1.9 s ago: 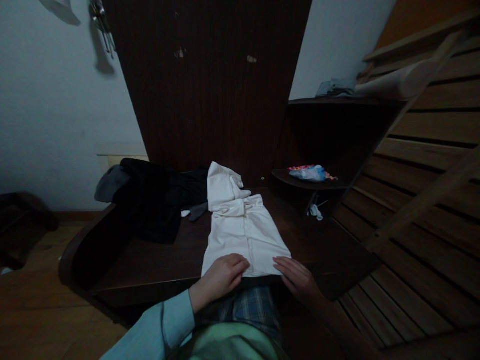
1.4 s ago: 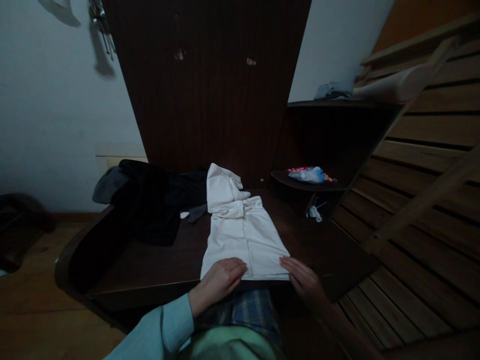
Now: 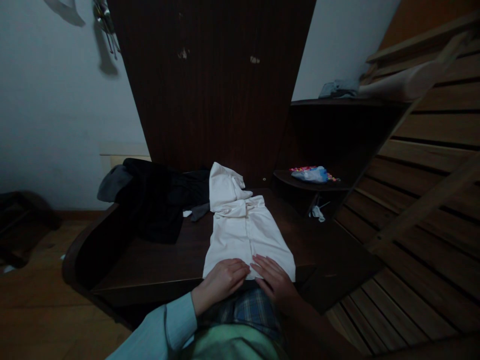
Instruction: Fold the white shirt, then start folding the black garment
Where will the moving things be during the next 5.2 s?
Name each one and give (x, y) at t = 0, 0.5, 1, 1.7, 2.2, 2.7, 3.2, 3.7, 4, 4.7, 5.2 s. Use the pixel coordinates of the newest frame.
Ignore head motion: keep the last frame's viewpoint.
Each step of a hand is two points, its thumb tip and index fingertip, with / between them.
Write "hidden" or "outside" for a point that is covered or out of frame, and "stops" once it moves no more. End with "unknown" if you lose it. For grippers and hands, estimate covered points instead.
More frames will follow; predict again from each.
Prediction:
white shirt: (244, 231) (244, 231) (245, 233) (244, 238) (242, 247) (244, 254) (243, 256) (242, 241) stops
left hand: (244, 278)/(252, 275) (222, 271)/(234, 264) (207, 276)/(219, 264) (243, 298)/(245, 276) (255, 301)/(257, 305) (264, 322)/(266, 330) (261, 326)/(264, 330) (249, 282)/(256, 278) (249, 258)/(256, 252) (247, 265)/(261, 257) (255, 283)/(263, 271)
right hand: (259, 279)/(251, 266) (259, 278)/(246, 266) (262, 280)/(249, 269) (258, 283)/(245, 273) (251, 223)/(252, 222) (243, 220)/(244, 223) (243, 219)/(240, 222) (247, 219)/(245, 219) (246, 220)/(247, 220) (248, 212)/(247, 217) (256, 215)/(255, 217)

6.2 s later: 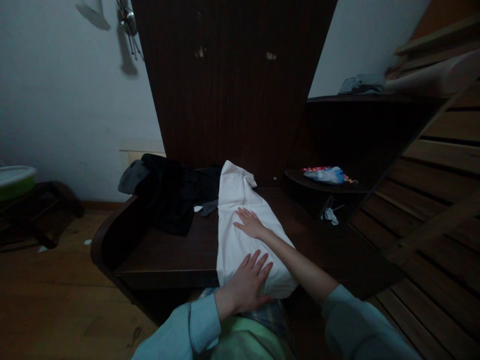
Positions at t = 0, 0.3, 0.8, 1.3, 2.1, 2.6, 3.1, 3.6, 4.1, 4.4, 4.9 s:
white shirt: (249, 236) (250, 241) (250, 241) (250, 242) (249, 242) (250, 244) (251, 245) (246, 240) (245, 245) (245, 248) (246, 249)
left hand: (274, 304)/(274, 267) (224, 248)/(224, 246) (219, 257)/(218, 263) (220, 271)/(217, 257) (219, 270)/(220, 254) (234, 255)/(234, 247) (258, 259)/(261, 241) (263, 279)/(263, 249) (256, 246)/(256, 248) (251, 233)/(253, 234) (249, 238)/(256, 237)
right hand: (234, 224)/(236, 213) (234, 220)/(235, 210) (234, 219)/(236, 209) (235, 219)/(236, 210) (235, 218)/(236, 209) (251, 238)/(249, 222) (257, 226)/(252, 222) (243, 203)/(242, 205) (249, 198)/(249, 199) (245, 202)/(248, 203) (246, 198)/(243, 201)

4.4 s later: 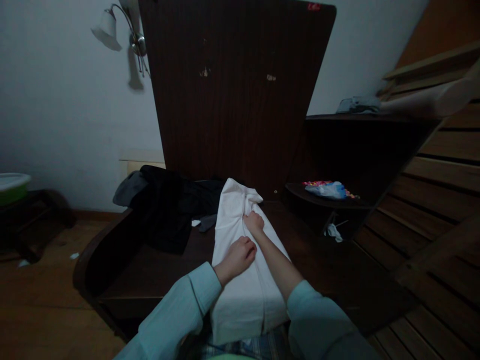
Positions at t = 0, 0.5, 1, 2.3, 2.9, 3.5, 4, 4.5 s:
left hand: (253, 251)/(255, 253) (251, 257)/(258, 256) (256, 254)/(253, 239) (254, 253)/(254, 242) (253, 250)/(254, 241) (247, 245)/(237, 232) (248, 247)/(241, 232) (249, 248)/(245, 232)
right hand: (245, 217)/(249, 217) (247, 212)/(243, 215) (248, 224)/(241, 220) (244, 221)/(242, 214) (245, 222)/(243, 215) (224, 215)/(222, 205) (219, 213)/(221, 204) (223, 216)/(219, 210)

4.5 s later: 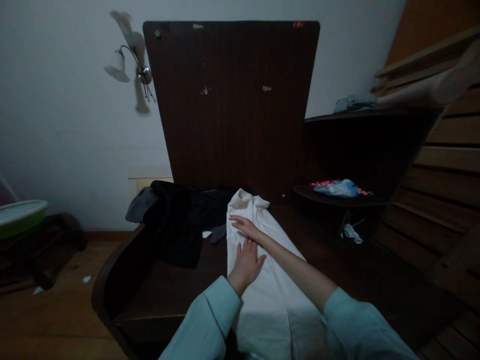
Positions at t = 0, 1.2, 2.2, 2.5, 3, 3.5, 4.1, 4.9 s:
left hand: (264, 256)/(258, 240) (267, 260)/(266, 247) (268, 289)/(277, 280) (269, 290)/(278, 279) (269, 289)/(277, 279) (269, 289)/(277, 279) (274, 270)/(276, 269) (273, 272)/(271, 257)
right hand: (233, 224)/(229, 218) (254, 210)/(251, 204) (293, 258)/(288, 249) (302, 255)/(303, 260) (299, 256)/(299, 259) (301, 252)/(303, 256) (293, 244)/(291, 248) (289, 240)/(288, 240)

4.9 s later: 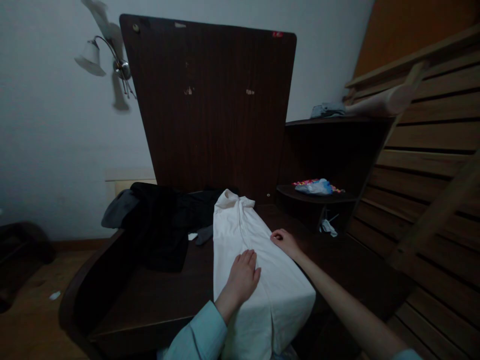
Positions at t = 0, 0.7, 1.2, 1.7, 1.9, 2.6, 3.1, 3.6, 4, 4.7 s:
white shirt: (254, 276) (256, 273) (255, 274) (254, 276) (255, 276) (254, 277) (256, 275) (252, 267) (252, 274) (249, 263)
left hand: (259, 269)/(257, 255) (259, 269)/(257, 255) (258, 269)/(258, 256) (258, 269)/(259, 257) (258, 269)/(260, 259) (256, 268)/(260, 259) (250, 272)/(253, 266) (246, 289)/(239, 269) (241, 254)/(234, 240) (229, 228)/(230, 226)
right hand: (274, 237)/(273, 237) (272, 234)/(270, 236) (273, 232)/(271, 234) (276, 226)/(275, 232) (277, 230)/(278, 237) (289, 255)/(287, 252) (285, 270)/(281, 266) (270, 295)/(266, 269) (254, 255)/(255, 241) (244, 231)/(247, 222)

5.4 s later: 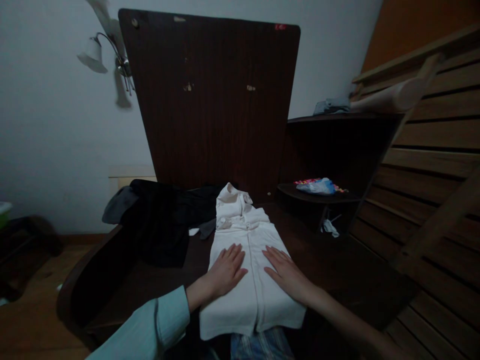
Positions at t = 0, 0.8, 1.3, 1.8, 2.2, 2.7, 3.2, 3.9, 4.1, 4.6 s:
white shirt: (248, 266) (247, 248) (249, 251) (251, 255) stops
left hand: (244, 270)/(245, 253) (241, 245)/(238, 232) (242, 248)/(239, 234) (241, 257)/(237, 242) (219, 309)/(222, 275) (217, 310)/(223, 281) (207, 309)/(223, 292) (203, 313)/(224, 298) (204, 313)/(223, 297) (204, 312)/(222, 291)
right hand: (263, 269)/(260, 254) (256, 245)/(254, 235) (258, 248)/(255, 237) (259, 255)/(257, 241) (257, 322)/(245, 294) (256, 300)/(249, 300) (259, 298)/(253, 297) (256, 272)/(248, 265) (251, 281)/(247, 272) (254, 282)/(250, 276)

